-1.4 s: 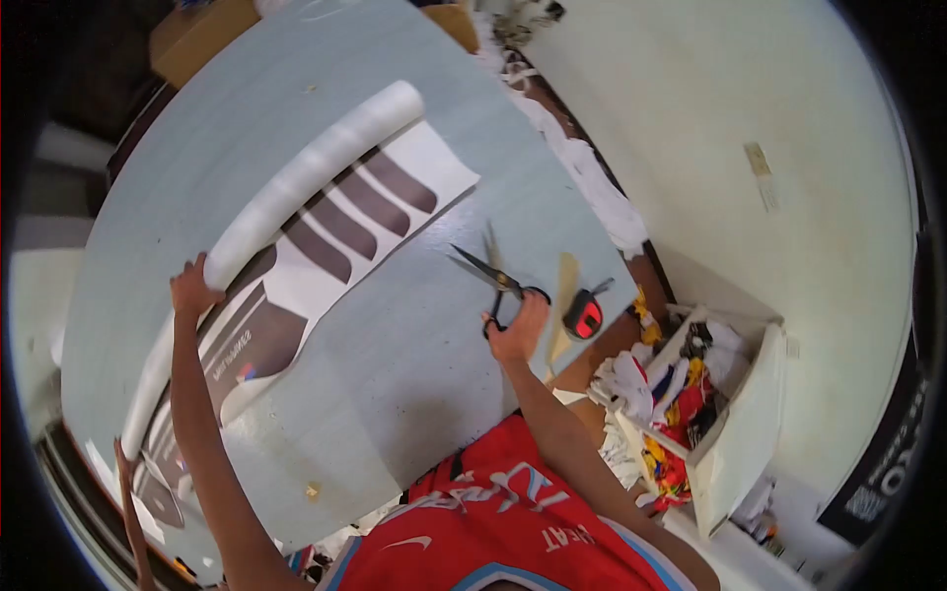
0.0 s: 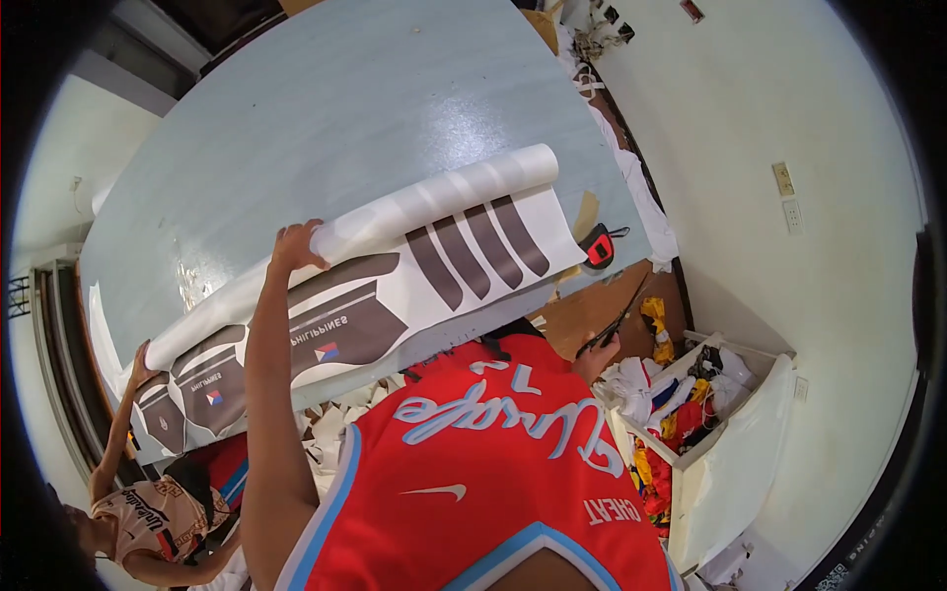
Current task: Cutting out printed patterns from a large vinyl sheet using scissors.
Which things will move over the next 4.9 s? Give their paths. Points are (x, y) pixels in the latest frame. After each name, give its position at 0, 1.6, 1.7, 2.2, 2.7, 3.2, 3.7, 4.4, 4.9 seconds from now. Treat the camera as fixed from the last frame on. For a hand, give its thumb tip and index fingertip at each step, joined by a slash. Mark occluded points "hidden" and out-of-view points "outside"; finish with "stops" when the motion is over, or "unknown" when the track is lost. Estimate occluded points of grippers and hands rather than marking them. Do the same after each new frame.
black scissors: (614, 325) (565, 375) (566, 374) (568, 357) (633, 259) (610, 219) (577, 247) (560, 334) (544, 320)
large printed vinyl sheet roll: (318, 303) (304, 176) (307, 176) (295, 183) (308, 204) (319, 229) (308, 222) (316, 216) (326, 219)
left hand: (322, 270)/(319, 225) (334, 67)/(319, 47) (332, 67)/(319, 46) (331, 55)/(324, 32) (515, 314)/(517, 295) (547, 299)/(545, 276) (548, 290)/(541, 277) (531, 285)/(534, 290) (531, 280)/(529, 296)
right hand: (589, 331)/(612, 331) (543, 405)/(575, 388) (543, 405)/(575, 387) (556, 379)/(589, 362) (603, 273)/(621, 270) (587, 253)/(617, 241) (578, 280)/(600, 257) (558, 370)/(562, 374) (536, 345)/(538, 354)

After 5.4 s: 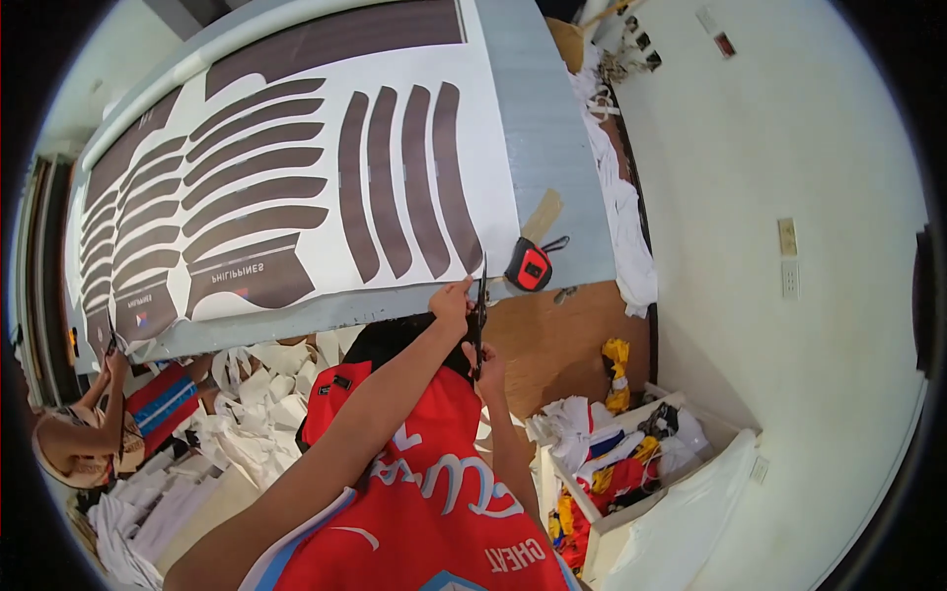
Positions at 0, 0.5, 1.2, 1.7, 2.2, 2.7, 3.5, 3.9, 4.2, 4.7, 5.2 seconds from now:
black scissors: (481, 313) (496, 290) (486, 237) (475, 198) (470, 148) (482, 121) (490, 85) (490, 84) (493, 79) (480, 80) (452, 76)
large printed vinyl sheet roll: (259, 165) (255, 165) (256, 169) (254, 172) (249, 147) (257, 153) (263, 150) (274, 155) stops
left hand: (469, 275)/(467, 287) (475, 278)/(475, 289) (474, 283)/(476, 288) (478, 283)/(478, 293) (474, 290)/(475, 300) (467, 299)/(469, 308) (474, 309)/(477, 318) (466, 287)/(463, 296) (468, 100)/(452, 95) (459, 95)/(459, 92) (462, 94)/(460, 91)
right hand: (465, 343)/(468, 354) (483, 322)/(491, 334) (473, 260)/(486, 280) (467, 212)/(483, 237) (461, 158)/(480, 183) (481, 136)/(508, 151) (515, 93)/(532, 89) (517, 89)/(530, 87) (518, 85)/(530, 83) (506, 85)/(520, 83) (472, 77)/(492, 73)

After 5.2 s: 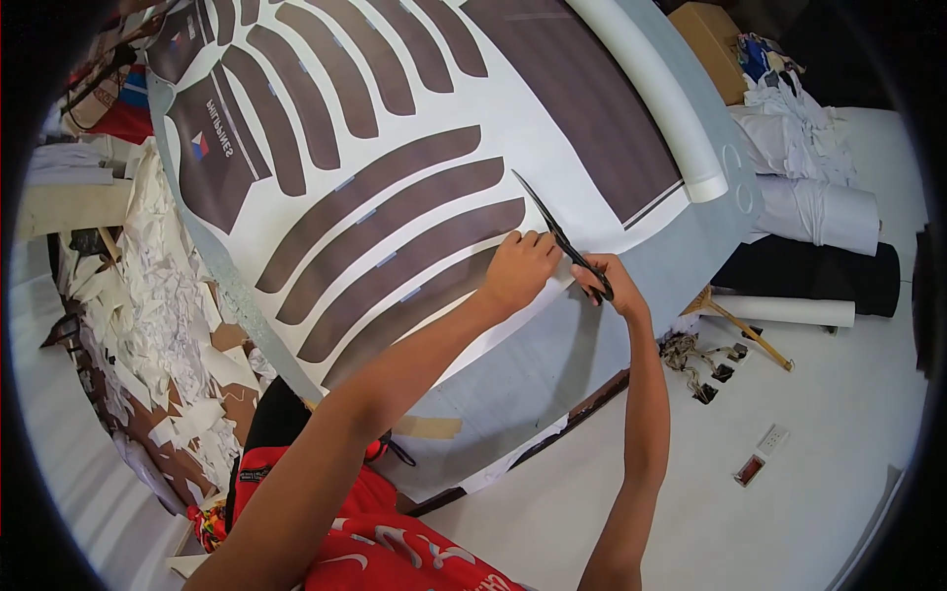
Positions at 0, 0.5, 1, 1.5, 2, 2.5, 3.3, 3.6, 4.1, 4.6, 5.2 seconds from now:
black scissors: (562, 238) (547, 204) (524, 176) (504, 360) (281, 375) (270, 330) (277, 315) (280, 324) (274, 316) (259, 326) (267, 326)
large printed vinyl sheet roll: (348, 81) (348, 81) (348, 81) (348, 81) (308, 56) (304, 54) (322, 23) (335, 27) (314, 30) (308, 38) (307, 49)
left hand: (542, 261)/(545, 257) (543, 262)/(548, 257) (542, 265)/(542, 256) (282, 318)/(272, 308) (277, 262)/(278, 272) (286, 266)/(274, 274) (289, 273)/(282, 280) stops
right hand: (568, 267)/(588, 285) (553, 228)/(568, 250) (535, 211)/(558, 230) (490, 395)/(489, 407) (269, 407)/(272, 415) (250, 345)/(257, 357) (253, 334)/(259, 349) (254, 333)/(259, 348) (249, 332)/(256, 350) (237, 344)/(241, 355) (244, 338)/(249, 353)

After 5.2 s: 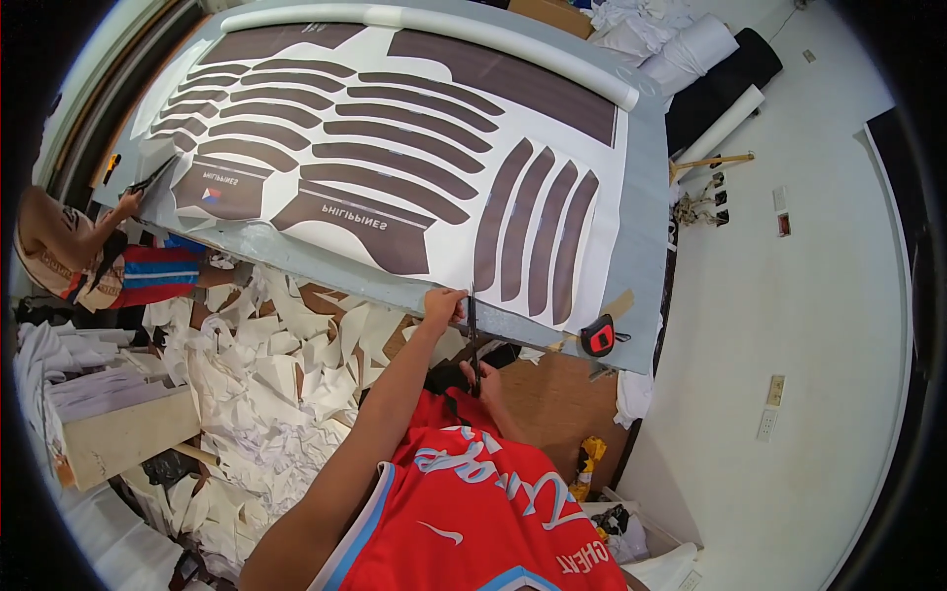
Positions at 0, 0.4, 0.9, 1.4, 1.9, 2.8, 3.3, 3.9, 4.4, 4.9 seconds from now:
black scissors: (473, 340) (472, 330) (469, 317) (468, 309) (469, 296) (468, 265) (474, 247) (477, 218) (481, 200) (488, 183)
large printed vinyl sheet roll: (402, 136) (409, 123) (403, 122) (402, 126) (402, 127) (410, 121) (413, 117) stops
left hand: (465, 290)/(461, 300) (464, 290)/(460, 300) (466, 294)/(461, 301) (463, 289)/(457, 296) (461, 286)/(453, 293) (453, 285)/(439, 289) (453, 287)/(442, 293) (442, 285)/(440, 291) (437, 285)/(437, 291) (432, 285)/(429, 291)
right hand: (461, 363)/(468, 376) (459, 357)/(468, 373) (456, 344)/(462, 359) (456, 319)/(459, 336) (457, 295)/(459, 318) (453, 262)/(454, 288) (454, 255)/(454, 279) (456, 221)/(451, 248) (457, 202)/(457, 232) (467, 182)/(468, 212)

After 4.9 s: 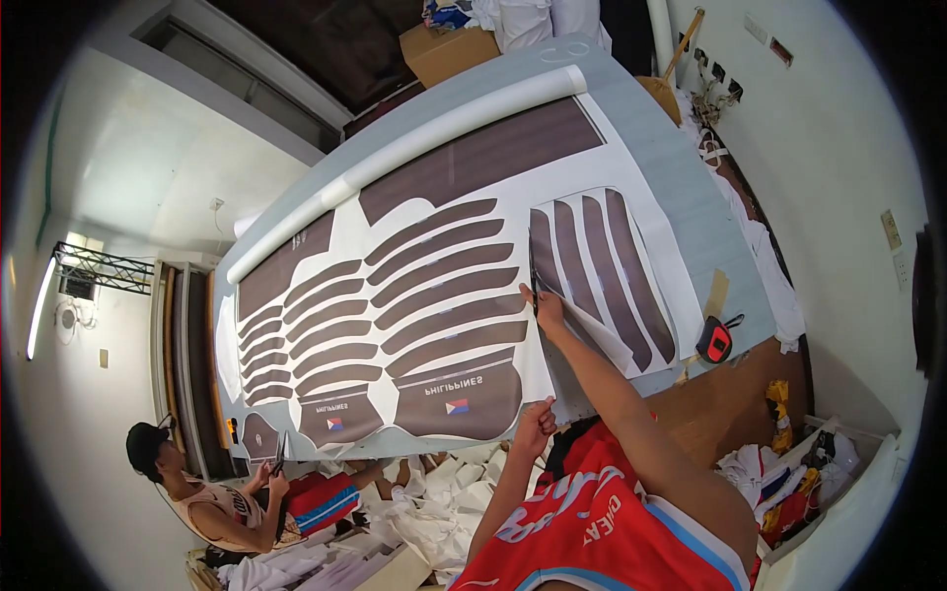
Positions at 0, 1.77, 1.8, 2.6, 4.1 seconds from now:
black scissors: (534, 284) (735, 272) (734, 268) (743, 285) (743, 285)
vinyl piece with four curved stripes: (596, 278) (596, 278) (599, 287) (641, 357) hidden
left hand: (549, 399)/(550, 404) (591, 380)/(575, 375) (603, 380)/(585, 372) (624, 436)/(618, 428) unknown
right hand: (520, 287)/(540, 309) (719, 303)/(728, 298) (716, 302)/(726, 293) (668, 395)/(672, 375) unknown

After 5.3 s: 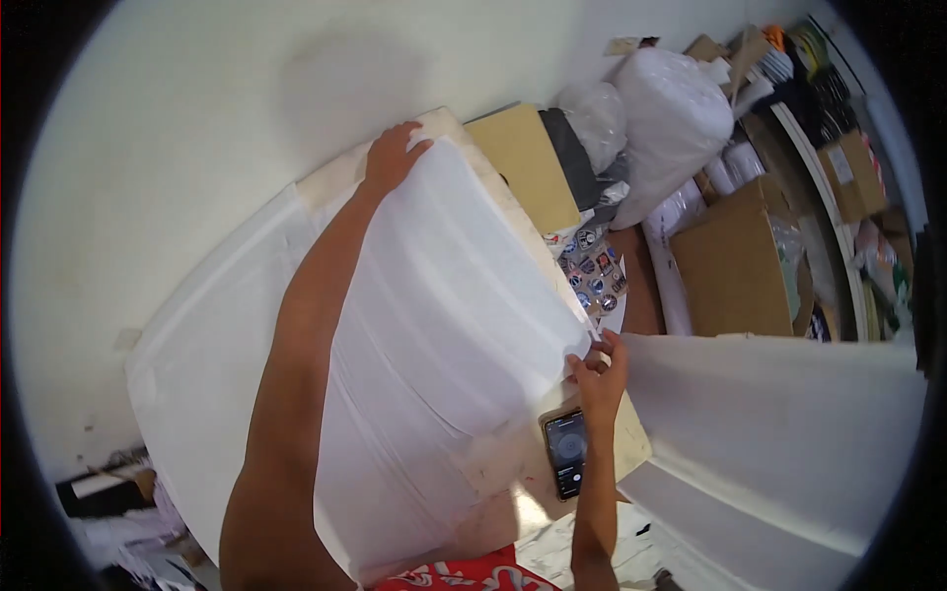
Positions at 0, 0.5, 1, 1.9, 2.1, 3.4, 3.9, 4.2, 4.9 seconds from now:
black scissors: (178, 562) (178, 562) (178, 562) (178, 562) (178, 562) outside outside stops
vinyl piece with four curved stripes: (466, 281) (454, 281) (424, 327) hidden hidden hidden hidden hidden hidden
left hand: (428, 143)/(412, 125) (440, 275)/(420, 238) (384, 589)/(375, 558) outside outside outside stops
right hand: (573, 355)/(603, 332) (482, 316)/(513, 274) (423, 305)/(418, 278) (201, 584)/(204, 576) (190, 557)/(189, 548) outside outside outside outside

